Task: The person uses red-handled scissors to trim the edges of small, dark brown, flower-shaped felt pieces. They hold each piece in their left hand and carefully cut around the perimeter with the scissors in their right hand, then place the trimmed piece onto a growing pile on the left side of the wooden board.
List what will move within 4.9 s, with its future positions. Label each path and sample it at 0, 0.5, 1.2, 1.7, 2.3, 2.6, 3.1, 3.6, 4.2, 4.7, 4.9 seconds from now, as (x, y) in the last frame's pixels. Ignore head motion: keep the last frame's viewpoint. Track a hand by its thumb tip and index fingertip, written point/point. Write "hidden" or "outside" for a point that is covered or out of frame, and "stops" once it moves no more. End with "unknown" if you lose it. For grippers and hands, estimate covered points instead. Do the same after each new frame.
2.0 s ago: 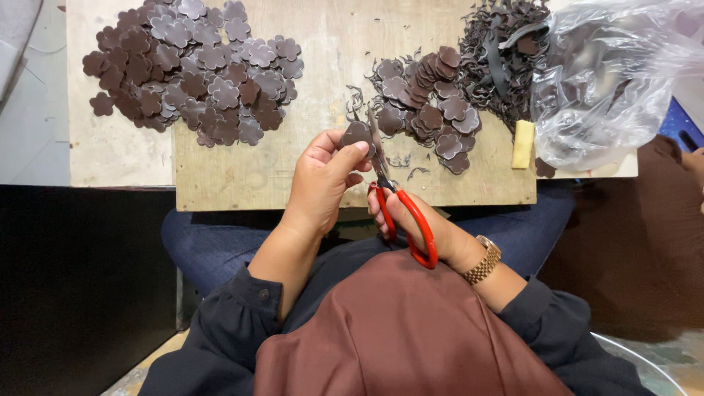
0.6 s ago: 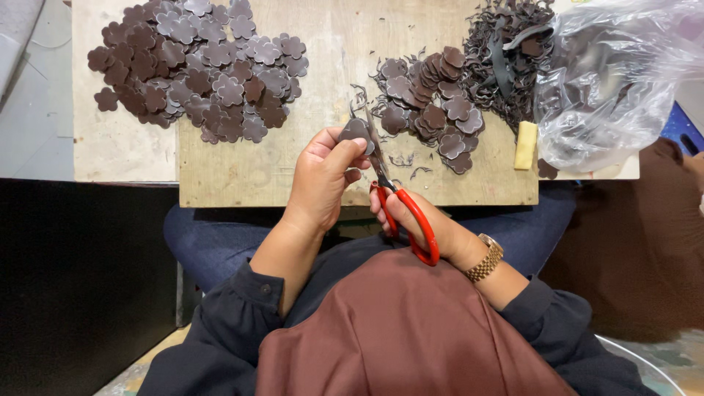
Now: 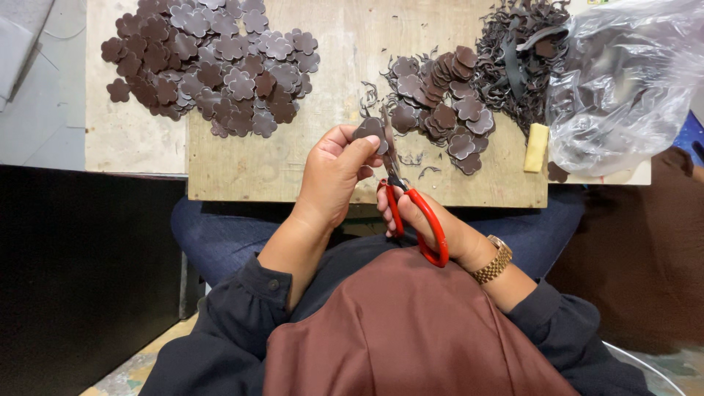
right hand: (401, 197)/(384, 210) (406, 193)/(396, 214) (402, 198)/(392, 212) (395, 204)/(387, 212) (385, 202)/(384, 209) (384, 205)/(385, 209) (384, 204)/(384, 208) (381, 204)/(383, 208) (394, 206)/(381, 207) (401, 201)/(384, 209) (402, 198)/(386, 207)

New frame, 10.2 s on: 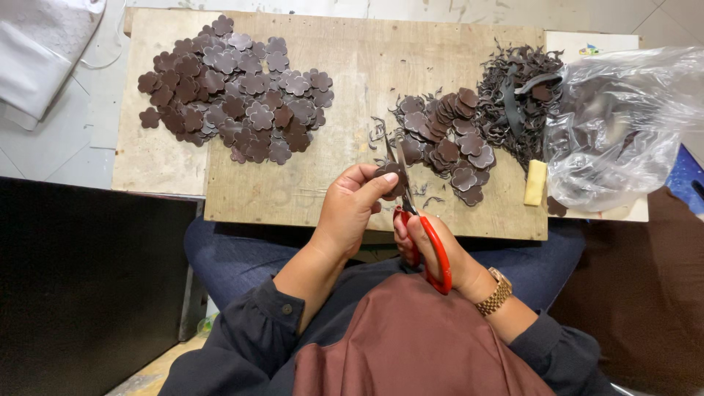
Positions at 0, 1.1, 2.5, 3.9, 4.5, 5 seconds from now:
dark brown flower-shaped felt piece: (389, 179) (382, 177) (376, 180) (376, 175) (376, 175) (370, 171)
left hand: (390, 177)/(388, 179) (380, 173)/(379, 176) (376, 176)/(374, 180) (379, 175)/(383, 178) (380, 174)/(382, 176) (372, 169)/(376, 170)

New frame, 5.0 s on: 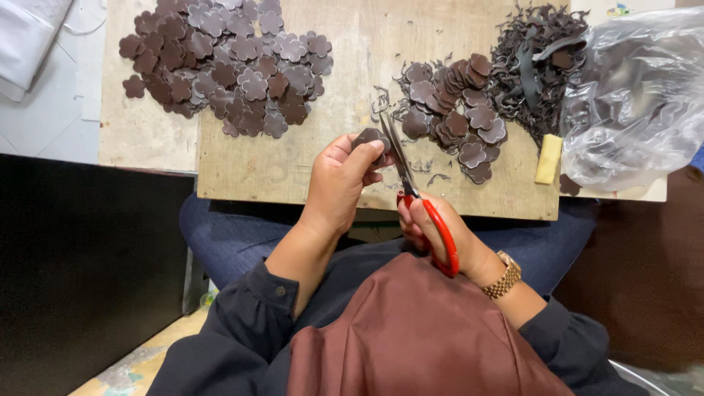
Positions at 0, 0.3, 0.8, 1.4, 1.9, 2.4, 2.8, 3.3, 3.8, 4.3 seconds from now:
right hand: (414, 201)/(410, 223) (410, 200)/(395, 212) (409, 200)/(393, 217) (409, 199)/(397, 221) (410, 201)/(410, 227) (409, 204)/(408, 226) (411, 207)/(401, 222) (411, 204)/(409, 226) (410, 208)/(402, 225) (413, 204)/(398, 220)

